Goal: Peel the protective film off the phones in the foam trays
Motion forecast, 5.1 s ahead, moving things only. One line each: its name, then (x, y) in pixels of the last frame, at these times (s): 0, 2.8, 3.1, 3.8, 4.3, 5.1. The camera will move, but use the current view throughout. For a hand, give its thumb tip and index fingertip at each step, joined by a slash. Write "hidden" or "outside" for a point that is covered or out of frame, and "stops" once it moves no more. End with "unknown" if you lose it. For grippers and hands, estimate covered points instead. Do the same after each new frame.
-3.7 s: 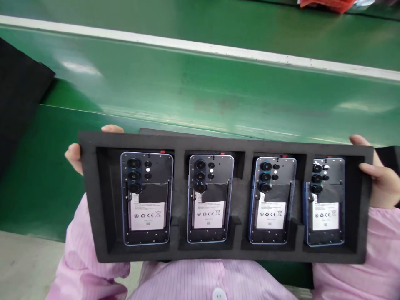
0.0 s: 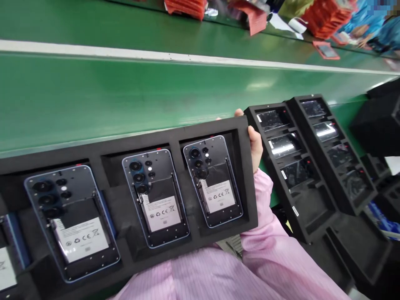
blue smartphone: (74, 223) outside outside (1, 258) outside outside
blue smartphone: (155, 198) (98, 207) (101, 210) stops
blue smartphone: (212, 181) (163, 181) (165, 185) (165, 185) (165, 185) (102, 202)
blue smartphone: hidden (203, 170) (206, 175) (200, 168) (151, 182) (69, 212)
right hand: (247, 125)/(224, 108) (221, 132)/(218, 117) (225, 153)/(224, 133) (191, 173)/(213, 139) (145, 191)/(163, 158) (48, 226)/(86, 162)

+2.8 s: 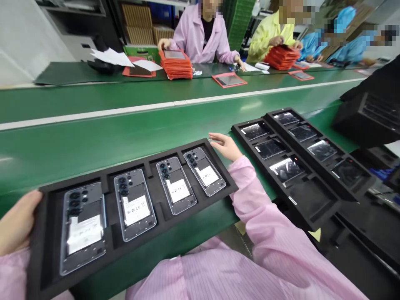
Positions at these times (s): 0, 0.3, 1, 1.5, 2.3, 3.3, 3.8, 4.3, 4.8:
black foam tray: (147, 204) (154, 190) stops
blue smartphone: (84, 227) (85, 226) (88, 226) (85, 227) (57, 232) (57, 209) (74, 225) (100, 215) (112, 241)
blue smartphone: (134, 203) (138, 202) (138, 202) (138, 202) (138, 202) (133, 198) (109, 201) (125, 199) (134, 222)
blue smartphone: (176, 184) (178, 184) (178, 184) (178, 184) (138, 197) (135, 191) (120, 193) (136, 195) (141, 215)
blue smartphone: (204, 171) (205, 170) (200, 165) (169, 177) (126, 195) (128, 191) (110, 198) (132, 203) (131, 223)
right hand: (211, 142)/(208, 134) (214, 152)/(212, 142) (194, 170)/(206, 147) (166, 185)/(176, 163) (113, 206)/(133, 168) (112, 199)/(133, 155) (104, 216)/(133, 145) (99, 219)/(119, 159) unknown

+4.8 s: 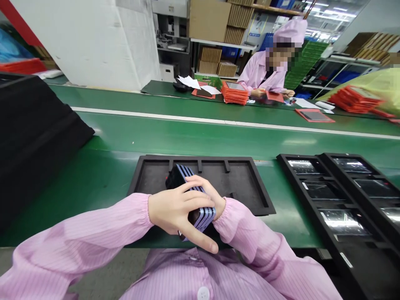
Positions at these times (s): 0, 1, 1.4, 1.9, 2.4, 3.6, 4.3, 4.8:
blue smartphone: (186, 203) (185, 186) (185, 183) (186, 184) (186, 183) (185, 187) (185, 187) (192, 186)
blue smartphone: (191, 200) (191, 192) (192, 192) (193, 192) (193, 193) (191, 200) (190, 198) (199, 197)
blue smartphone: (201, 196) (199, 185) (199, 181) (199, 182) (199, 181) (199, 186) (199, 186) (206, 184)
left hand: (196, 234)/(210, 243) (205, 215)/(192, 160) (205, 210)/(192, 162) (205, 213)/(193, 162) (207, 210)/(193, 161) (205, 214)/(192, 166) (209, 206)/(193, 164) (215, 203)/(198, 163)

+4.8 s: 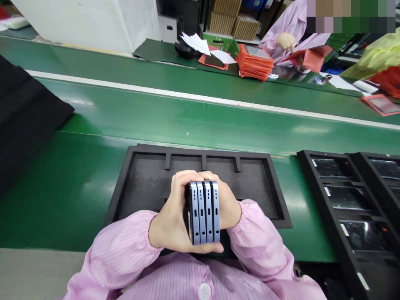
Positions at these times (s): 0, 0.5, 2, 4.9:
blue smartphone: (194, 212) (196, 214) (199, 217) (211, 208)
blue smartphone: (202, 212) (203, 214) (207, 217) (217, 208)
blue smartphone: (209, 212) (211, 213) (214, 216) (225, 208)
blue smartphone: (216, 212) (217, 213) (222, 216) (233, 209)
left hand: (229, 253)/(206, 181) (231, 255)/(207, 183) (235, 260)/(212, 184) (243, 248)/(223, 180)

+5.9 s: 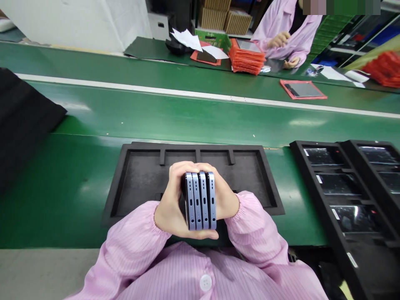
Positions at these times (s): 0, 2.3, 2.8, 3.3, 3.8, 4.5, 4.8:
blue smartphone: (190, 202) (189, 203) (192, 198) (194, 197) (191, 214) (188, 216) (186, 219)
blue smartphone: (198, 202) (195, 203) (199, 198) (201, 197) (199, 214) (196, 216) (193, 219)
blue smartphone: (204, 201) (202, 202) (206, 198) (207, 197) (206, 213) (202, 215) (200, 218)
blue smartphone: (212, 201) (210, 202) (213, 199) (215, 197) (213, 213) (211, 215) (208, 218)
left hand: (224, 238)/(202, 172) (218, 238)/(201, 173) (220, 244)/(206, 170) (221, 237)/(207, 168) (219, 259)/(205, 184) (217, 263)/(203, 187) (213, 256)/(201, 189)

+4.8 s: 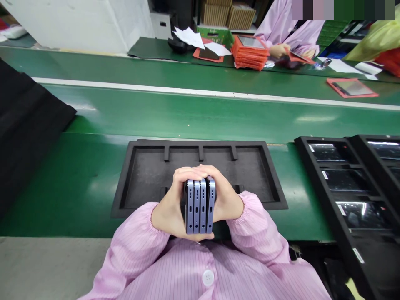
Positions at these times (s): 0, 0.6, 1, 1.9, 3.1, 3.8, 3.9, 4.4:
blue smartphone: (190, 208) (193, 202) (182, 194) (183, 190) (178, 176) stops
blue smartphone: (197, 208) (199, 202) (187, 192) (189, 190) (184, 176) stops
blue smartphone: (203, 207) (205, 202) (192, 190) (195, 189) (190, 175) stops
blue smartphone: (211, 207) (212, 201) (197, 188) (201, 187) (197, 175) stops
left hand: (215, 241)/(204, 180) (215, 232)/(207, 175) (203, 225)/(195, 216) (188, 183)/(182, 165) unknown
right hand: (188, 229)/(196, 173) (192, 215)/(196, 166) (193, 208)/(186, 183) (191, 171)/(194, 155) (190, 142)/(184, 143) (189, 158)/(185, 137) (190, 166)/(186, 137) (191, 173)/(187, 138)

